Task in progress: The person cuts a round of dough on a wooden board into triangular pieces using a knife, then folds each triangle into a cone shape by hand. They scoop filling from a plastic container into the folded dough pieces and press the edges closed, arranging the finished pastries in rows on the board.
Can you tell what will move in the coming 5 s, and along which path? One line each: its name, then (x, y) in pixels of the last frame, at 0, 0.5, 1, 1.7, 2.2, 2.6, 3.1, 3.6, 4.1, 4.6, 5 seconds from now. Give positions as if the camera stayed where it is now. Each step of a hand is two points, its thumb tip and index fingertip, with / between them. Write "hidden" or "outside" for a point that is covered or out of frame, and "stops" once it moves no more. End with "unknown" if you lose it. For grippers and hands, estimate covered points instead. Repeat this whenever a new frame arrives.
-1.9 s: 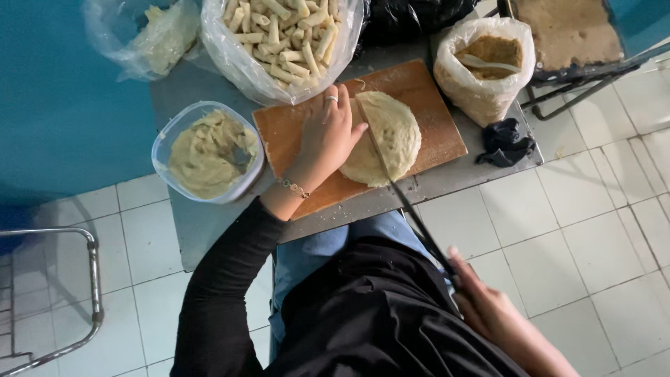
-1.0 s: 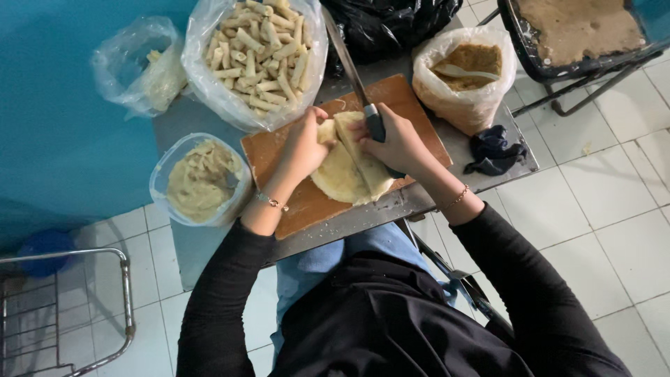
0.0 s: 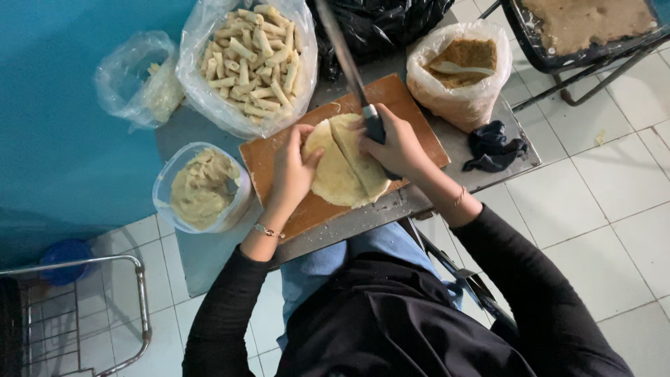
long knife with black handle: (356, 87) (320, 218) (308, 219) (316, 211) (318, 231) (366, 269) (372, 181) (355, 111) (328, 128) (333, 130) (377, 142)
stack of pale dough sheets: (347, 161) (325, 176) (325, 176) (325, 176) (325, 176) (329, 180) (311, 178) (351, 172) (344, 172) (348, 173) (351, 176)
left hand: (324, 149)/(312, 131) (310, 201)/(301, 177) (297, 217)/(287, 190) (298, 217)/(292, 197) (288, 194)/(279, 178) (284, 182)/(273, 177) (262, 212)/(241, 193) (297, 159)/(296, 150) (312, 150)/(308, 129) (311, 151)/(309, 128) (319, 149)/(316, 121)
right hand: (361, 142)/(364, 119) (341, 259)/(333, 216) (331, 275)/(324, 232) (335, 256)/(328, 216) (343, 293)/(333, 248) (407, 342)/(399, 285) (342, 239)/(356, 216) (345, 174)/(355, 145) (324, 177)/(334, 151) (329, 178)/(344, 144) (363, 191)/(381, 181)

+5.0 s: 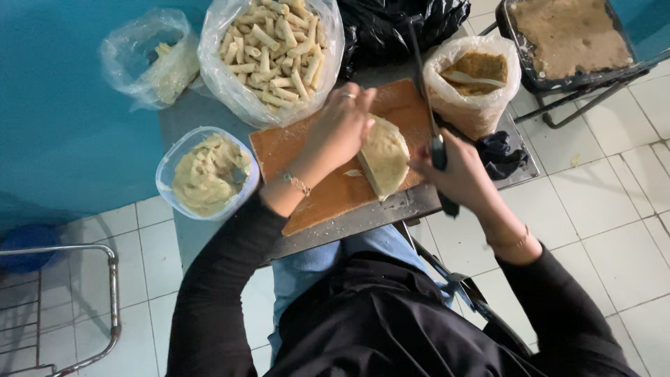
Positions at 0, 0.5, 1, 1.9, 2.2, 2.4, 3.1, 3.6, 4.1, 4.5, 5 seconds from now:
long knife with black handle: (430, 115) (451, 155) (409, 129) (392, 109) (392, 112) (377, 108) (407, 102) (482, 132) (486, 125) (460, 170) (381, 229)
stack of pale dough sheets: (383, 157) (383, 156) (367, 172) (364, 160) (362, 161) (364, 157) (364, 153) (371, 150) (367, 155) stops
left hand: (368, 120)/(369, 91) (393, 151)/(386, 122) (365, 179)/(371, 142) (351, 177)/(347, 145) (347, 181)/(349, 147) (351, 176)/(352, 145) (353, 161)/(332, 146) (370, 179)/(387, 171) (385, 180)/(380, 177) (267, 212)/(265, 206) (176, 85)/(160, 39)
right hand: (412, 163)/(428, 156) (417, 193)/(429, 186) (393, 202)/(408, 162) (394, 177)/(402, 137) (401, 176)/(407, 136) (393, 174)/(404, 135) (397, 146)/(418, 127) (464, 166)/(474, 165) (465, 166)/(477, 163) (431, 215)/(437, 218) (390, 292)/(380, 268)

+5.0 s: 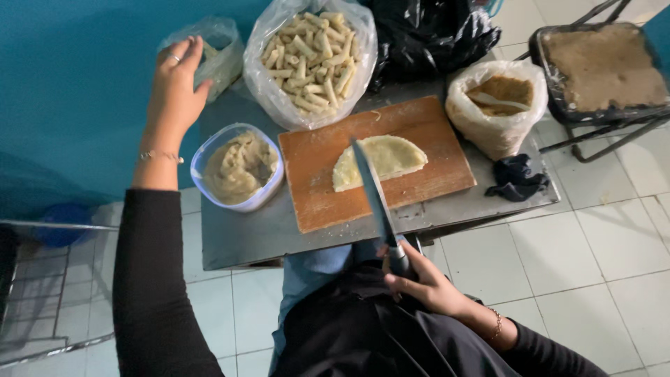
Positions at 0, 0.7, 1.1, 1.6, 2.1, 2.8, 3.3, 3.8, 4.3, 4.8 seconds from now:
long knife with black handle: (383, 220) (445, 165) (435, 168) (412, 180) (386, 175) (386, 170) (374, 156) (377, 153) (376, 160) (385, 194)
left hand: (213, 70)/(204, 28) (359, 198)/(346, 137) (360, 185)/(352, 151) (375, 185)/(376, 153) (348, 173)/(353, 164) (359, 152)/(390, 150) (354, 161)/(382, 156) (358, 160)/(384, 149) (355, 168)/(383, 161) (357, 165)/(384, 157)
right hand: (385, 279)/(378, 257) (450, 206)/(456, 170) (445, 200)/(443, 169) (427, 225)/(426, 179) (394, 219)/(395, 175) (399, 230)/(400, 177) (386, 206)/(386, 157) (388, 200)/(389, 155) (385, 210)/(386, 162) (400, 249)/(402, 201)

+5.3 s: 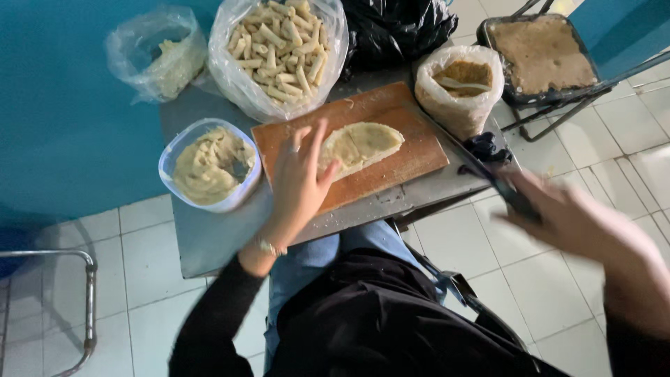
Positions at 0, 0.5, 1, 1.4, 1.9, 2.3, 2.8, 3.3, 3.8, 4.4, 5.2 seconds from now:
long knife with black handle: (476, 165) (374, 65) (335, 95) (335, 95) (335, 95) (335, 95) (335, 95) (335, 95) (335, 95) (354, 90) (368, 66)
stack of pale dough sheets: (358, 149) (358, 149) (358, 149) (373, 151) (384, 174) (395, 197) (403, 228) (383, 172) (373, 144) stops
wooden cutting board: (351, 150) (351, 150) (368, 155) (371, 148) stops
left hand: (337, 165)/(321, 125) (356, 174)/(314, 120) (354, 167)/(320, 127) (374, 154)/(353, 131) (383, 181)/(381, 154) (386, 193)/(387, 177) (394, 228)/(397, 206) (379, 170)/(367, 161) (367, 144)/(351, 111) (370, 170)/(361, 129) (376, 170)/(369, 131)
right hand: (490, 219)/(487, 169) (407, 62)/(383, 47) (379, 99)/(370, 88) (401, 149)/(380, 111) (420, 170)/(393, 146) (433, 186)/(406, 178) (446, 213)/(417, 210) (405, 158)/(387, 154) (373, 80)/(367, 64) (396, 86)/(394, 78) (380, 71)/(375, 44)

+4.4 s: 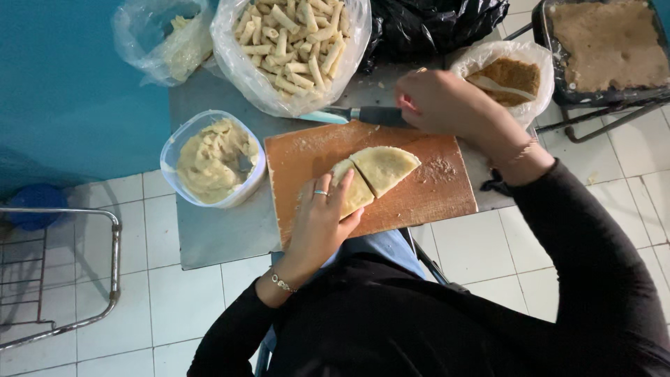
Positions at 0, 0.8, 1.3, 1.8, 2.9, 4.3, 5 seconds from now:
long knife with black handle: (354, 114) (370, 89) (389, 214) (407, 187) (390, 213) (437, 260) (429, 155)
left hand: (359, 211)/(350, 168) (364, 214)/(358, 174) (359, 217)/(347, 176) (360, 216)/(349, 176) (362, 211)/(353, 172) (359, 207)/(345, 171) (372, 207)/(356, 166)
right hand: (401, 114)/(401, 103) (384, 97)/(380, 65) (418, 261)/(409, 213) (418, 247)/(424, 219) (408, 267)/(403, 218) (484, 322)/(461, 266) (471, 219)/(449, 176)

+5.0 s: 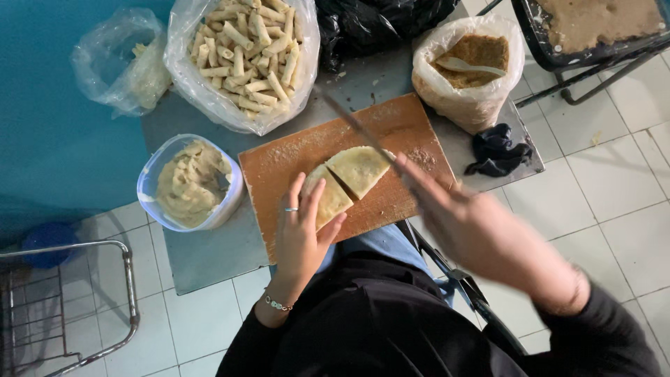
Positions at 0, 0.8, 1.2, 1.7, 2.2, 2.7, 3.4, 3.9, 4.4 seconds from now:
long knife with black handle: (387, 157) (362, 213) (370, 219) (353, 217) (391, 104) (307, 119) (304, 128) stops
stack of pale dough sheets: (350, 176) (350, 176) (350, 176) (350, 176) (350, 176) (350, 176) (350, 176) (352, 176) (369, 176)
quarter wedge of layered dough: hidden hidden hidden (325, 210) (316, 223) (319, 211) (201, 266) (189, 270) (189, 270)
left hand: (344, 214)/(320, 177) (337, 220)/(327, 184) (338, 220)/(309, 185) (329, 219)/(301, 196) (332, 225)/(309, 196) (347, 211)/(319, 168) (223, 243)/(205, 239) (226, 242)/(201, 237) (357, 39)/(359, 28)
right hand: (436, 216)/(408, 176) (396, 274)/(376, 220) (406, 277)/(386, 227) (385, 268)/(371, 220) (438, 118)/(410, 91) (351, 111)/(319, 99) (328, 215)/(311, 196) (363, 179)/(346, 138) (373, 187)/(343, 154)

